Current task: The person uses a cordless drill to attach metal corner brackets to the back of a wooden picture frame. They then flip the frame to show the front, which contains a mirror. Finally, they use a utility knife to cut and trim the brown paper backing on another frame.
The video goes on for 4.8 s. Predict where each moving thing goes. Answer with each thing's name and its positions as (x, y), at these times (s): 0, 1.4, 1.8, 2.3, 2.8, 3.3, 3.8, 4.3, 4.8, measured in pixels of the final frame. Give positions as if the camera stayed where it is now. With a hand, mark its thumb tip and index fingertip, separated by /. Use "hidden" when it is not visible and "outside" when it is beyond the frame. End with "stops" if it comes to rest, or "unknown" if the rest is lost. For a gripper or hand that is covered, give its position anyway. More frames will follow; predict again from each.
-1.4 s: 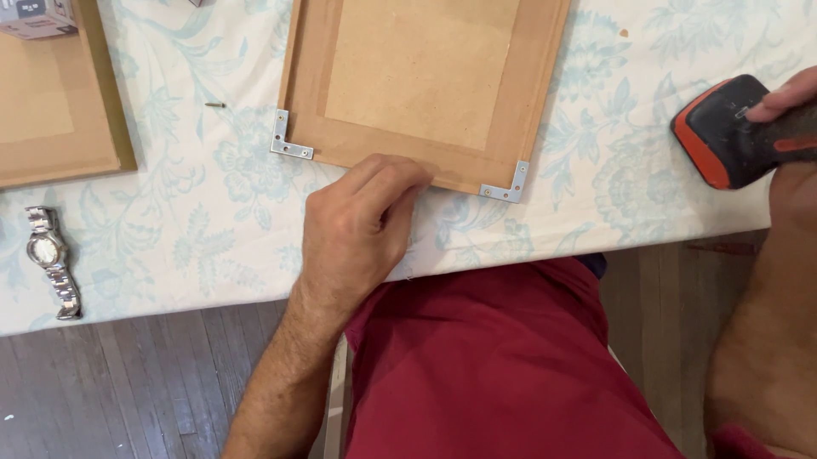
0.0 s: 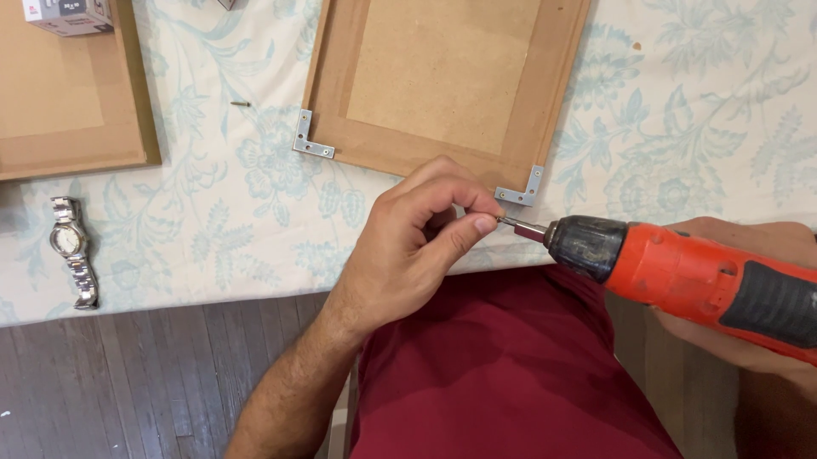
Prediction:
orange and black cordless drill: (709, 280) (693, 263) (651, 159) (648, 154) (649, 156) (649, 157) (652, 158) (653, 154) (657, 152)
small metal screw: (494, 218) (521, 236) hidden hidden hidden hidden hidden hidden hidden
left hand: (491, 214)/(496, 218) (514, 232)/(521, 233) (503, 210)/(525, 198) (498, 210)/(524, 195) (484, 206)/(522, 194) (486, 213)/(517, 197) (484, 210)/(517, 196) (489, 209)/(513, 172) (486, 199)/(529, 173)
right hand: (657, 301)/(653, 275) (654, 285)/(684, 304) (632, 207)/(642, 145) (624, 204)/(618, 139) (622, 204)/(611, 143) (624, 207)/(611, 144) (620, 208)/(652, 166) (623, 206)/(702, 194) (626, 204)/(681, 190)

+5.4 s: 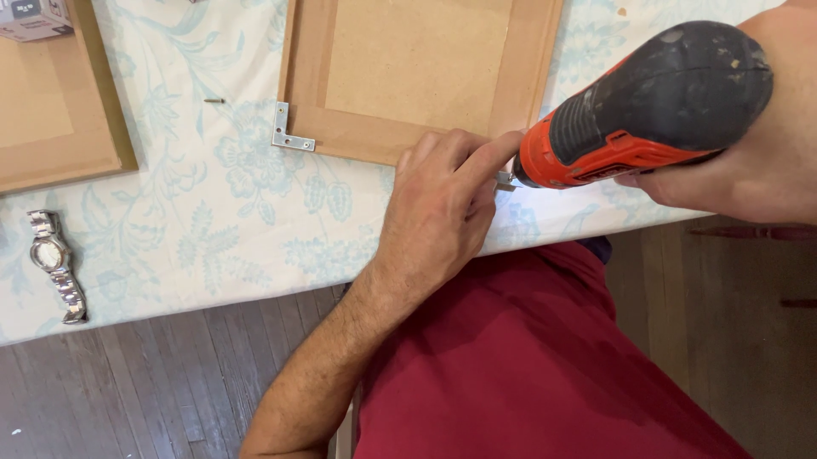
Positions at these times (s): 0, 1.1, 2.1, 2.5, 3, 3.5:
orange and black cordless drill: (647, 110) (641, 109) (637, 114) (632, 118) (631, 119) (628, 125)
left hand: (475, 177)/(522, 139) (478, 177)/(523, 138) (479, 193)/(522, 137) (498, 190)/(506, 122) stops
right hand: (619, 166)/(666, 137) (612, 166)/(615, 114) (612, 168)/(653, 132) (610, 167)/(663, 135) (610, 169)/(678, 139) (565, 170)/(607, 156)

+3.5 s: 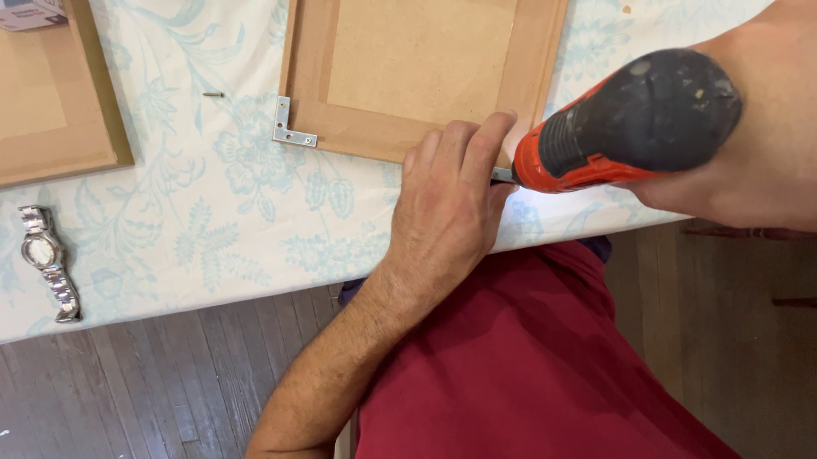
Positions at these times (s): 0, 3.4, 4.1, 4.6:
orange and black cordless drill: (632, 125) (648, 142) (645, 153) (652, 153)
left hand: (504, 189)/(507, 119) (498, 180)/(455, 107) stops
right hand: (569, 169)/(610, 156) (636, 185)/(614, 131) (635, 184)/(648, 178) (646, 168)/(701, 162)

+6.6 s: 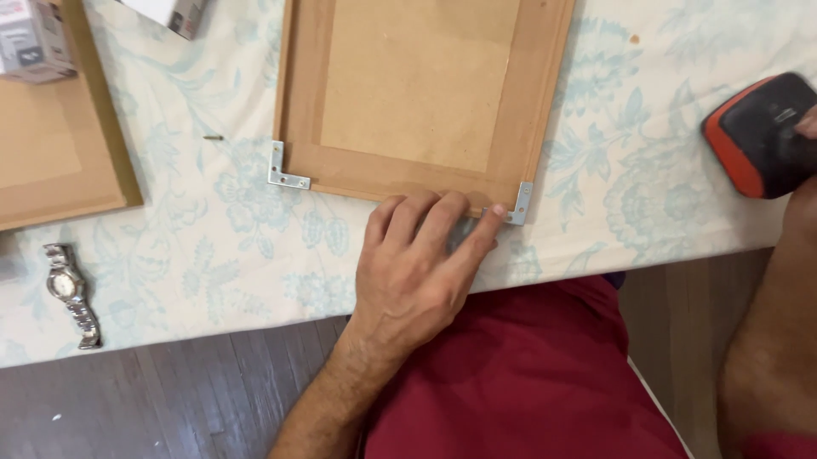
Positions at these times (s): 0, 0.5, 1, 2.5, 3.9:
left hand: (474, 228)/(500, 208) (524, 291)/(490, 250) outside outside outside

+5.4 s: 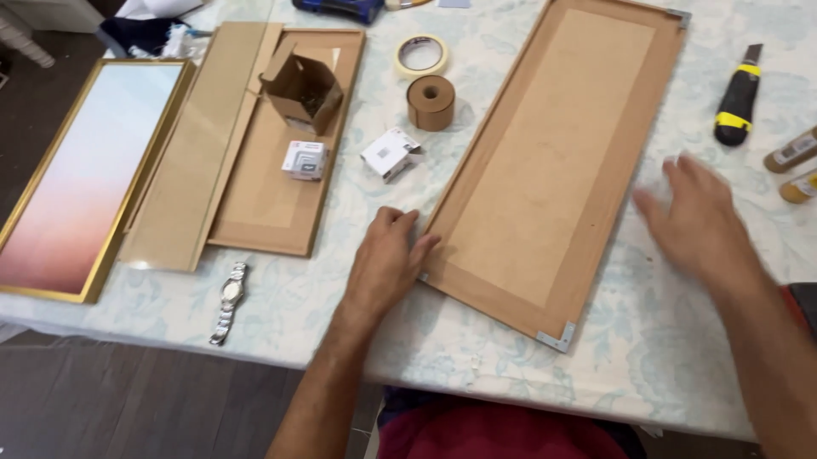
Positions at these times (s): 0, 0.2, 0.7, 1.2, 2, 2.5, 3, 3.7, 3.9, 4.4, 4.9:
gold picture frame with dark glass and metal corner brackets: (562, 156) (565, 156) (542, 181) (556, 182) (669, 214) (611, 214) (633, 172) (653, 171) (612, 177) (574, 156) (557, 168)
left hand: (435, 236)/(416, 213) (445, 226)/(433, 216) (459, 290)/(441, 269) (505, 321)/(508, 256) (532, 255)/(542, 247) (516, 233)/(535, 215) (615, 201)/(582, 125) (706, 211)/(644, 104) (595, 196)/(547, 129) (478, 183)/(482, 147) (458, 212)/(464, 181)
right hand: (642, 190)/(671, 161) (591, 264)/(619, 217) (587, 303)/(604, 256) (595, 309)/(604, 253) outside/(772, 264) (715, 280)/(689, 264) (678, 264)/(678, 232) (676, 261)/(667, 232) (693, 267)/(665, 240) (731, 190)/(700, 165) (688, 182)/(678, 146)

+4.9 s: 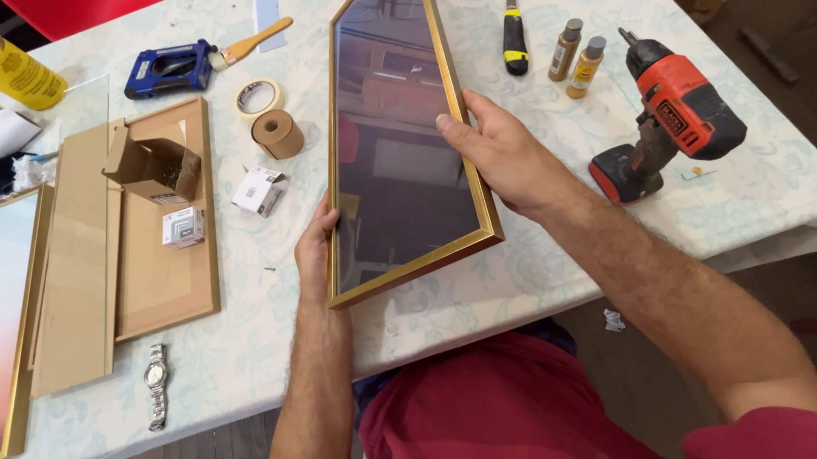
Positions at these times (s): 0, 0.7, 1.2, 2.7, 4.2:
gold picture frame with dark glass and metal corner brackets: (398, 143) (386, 43) (441, 77) (398, 66) (396, 69)
left hand: (333, 213)/(332, 186) (253, 121)/(261, 82) (241, 18)/(244, 4) (307, 72)/(319, 88) (290, 60)/(330, 65)
right hand: (440, 114)/(441, 90) (551, 80)/(542, 45) outside (484, 17)/(484, 34) (545, 112)/(568, 83)

